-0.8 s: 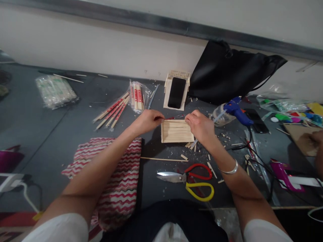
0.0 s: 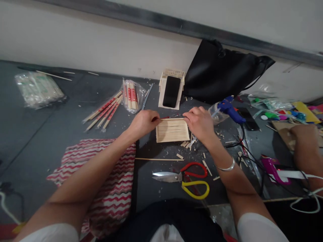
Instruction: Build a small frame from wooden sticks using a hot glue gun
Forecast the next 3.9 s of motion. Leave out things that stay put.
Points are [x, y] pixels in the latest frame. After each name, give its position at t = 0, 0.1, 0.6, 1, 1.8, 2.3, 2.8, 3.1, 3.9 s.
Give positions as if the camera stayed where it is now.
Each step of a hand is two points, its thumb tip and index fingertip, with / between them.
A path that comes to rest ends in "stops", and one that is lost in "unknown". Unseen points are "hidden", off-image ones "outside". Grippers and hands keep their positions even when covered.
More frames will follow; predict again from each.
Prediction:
blue hot glue gun: [228, 108] [228, 108] [228, 108] [228, 107] [198, 116] [177, 123] stops
short wooden stick: [172, 119] [172, 119] [167, 103] [163, 101] [167, 106] stops
left hand: [157, 119]/[158, 124] [157, 119]/[158, 124] [155, 110]/[155, 114] [159, 111]/[156, 115] [161, 115]/[160, 119] stops
right hand: [184, 116]/[181, 118] [183, 117]/[180, 120] [200, 110]/[197, 102] [222, 115]/[230, 97] unknown

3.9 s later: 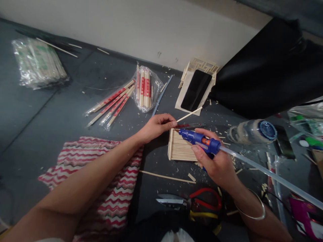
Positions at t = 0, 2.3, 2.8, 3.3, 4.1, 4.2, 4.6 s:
blue hot glue gun: [201, 141] hidden [234, 154] [232, 153] [232, 154] [232, 154] [229, 153]

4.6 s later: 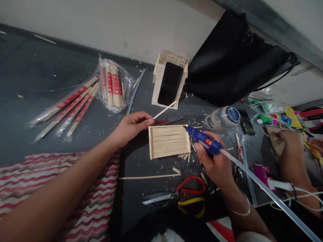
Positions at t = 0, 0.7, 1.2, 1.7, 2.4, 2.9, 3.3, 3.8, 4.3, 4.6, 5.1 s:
blue hot glue gun: [205, 141] [206, 141] [205, 141] [206, 141] [206, 140] [204, 140] [201, 140] [198, 141] [193, 141] [191, 141] [186, 141]
right hand: [196, 144]/[200, 136] [196, 143]/[200, 136] [194, 144]/[199, 136] [194, 145]/[200, 139] [194, 143]/[200, 134] [193, 143]/[198, 133] [191, 143]/[195, 134] [189, 143]/[192, 134] [184, 144]/[187, 135] [182, 143]/[185, 134] [178, 144]/[180, 135]

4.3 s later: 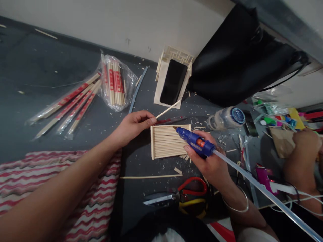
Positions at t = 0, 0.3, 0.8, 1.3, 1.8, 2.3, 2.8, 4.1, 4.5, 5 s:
blue hot glue gun: [196, 142] [194, 142] [189, 142] [183, 142] [274, 114] [244, 111] [244, 113] [248, 114] stops
short wooden stick: [168, 110] [168, 109] [168, 109] [168, 109] [167, 107] [175, 122] [174, 125] [170, 126] stops
left hand: [160, 120]/[155, 124] [159, 120]/[155, 124] [159, 120]/[155, 125] [159, 120]/[155, 125] [159, 119]/[155, 122] [160, 126]/[160, 128] [161, 127]/[161, 126] [156, 127]/[157, 126] [152, 127]/[154, 128] [152, 127]/[153, 128]
right hand: [187, 144]/[190, 135] [185, 144]/[188, 135] [181, 145]/[183, 136] [175, 145]/[177, 136] [244, 116]/[267, 102] [240, 118]/[251, 103] [237, 123]/[250, 104] [191, 125]/[185, 129] stops

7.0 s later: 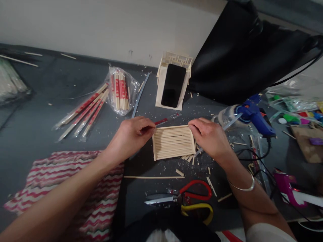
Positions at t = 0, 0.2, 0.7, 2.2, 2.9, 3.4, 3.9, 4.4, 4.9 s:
left hand: [154, 128]/[156, 133] [153, 128]/[156, 132] [153, 128]/[153, 122] [151, 128]/[156, 110] [151, 128]/[154, 110] [152, 129]/[154, 110] [154, 125]/[153, 125] [139, 152]/[138, 158] [143, 112]/[136, 121]
right hand: [190, 125]/[187, 130] [190, 125]/[187, 130] [192, 125]/[186, 127] [190, 126]/[186, 132] [191, 127]/[187, 129] [195, 124]/[189, 120] [211, 141]/[208, 146] [299, 181]/[259, 179] [220, 161]/[218, 163]

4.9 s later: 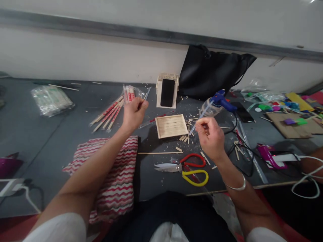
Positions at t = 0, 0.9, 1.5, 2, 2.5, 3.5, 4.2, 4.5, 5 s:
wooden stick frame: [171, 126] [168, 126] [170, 130] [171, 131] [166, 139] [157, 123] [157, 127] [158, 127] [160, 127]
left hand: [149, 102]/[145, 109] [160, 116]/[161, 111] [169, 131]/[173, 112] [168, 132]/[173, 109] [160, 115]/[161, 107] [156, 115]/[160, 115] [158, 117]/[161, 114] [158, 117]/[163, 114] [158, 117]/[162, 111]
right hand: [197, 123]/[197, 125] [177, 133]/[178, 132] [175, 136]/[178, 134] [177, 137]/[180, 135] [175, 140]/[178, 135] [176, 139]/[179, 128] [176, 137]/[177, 139] [175, 137]/[177, 144] [177, 136]/[178, 147]

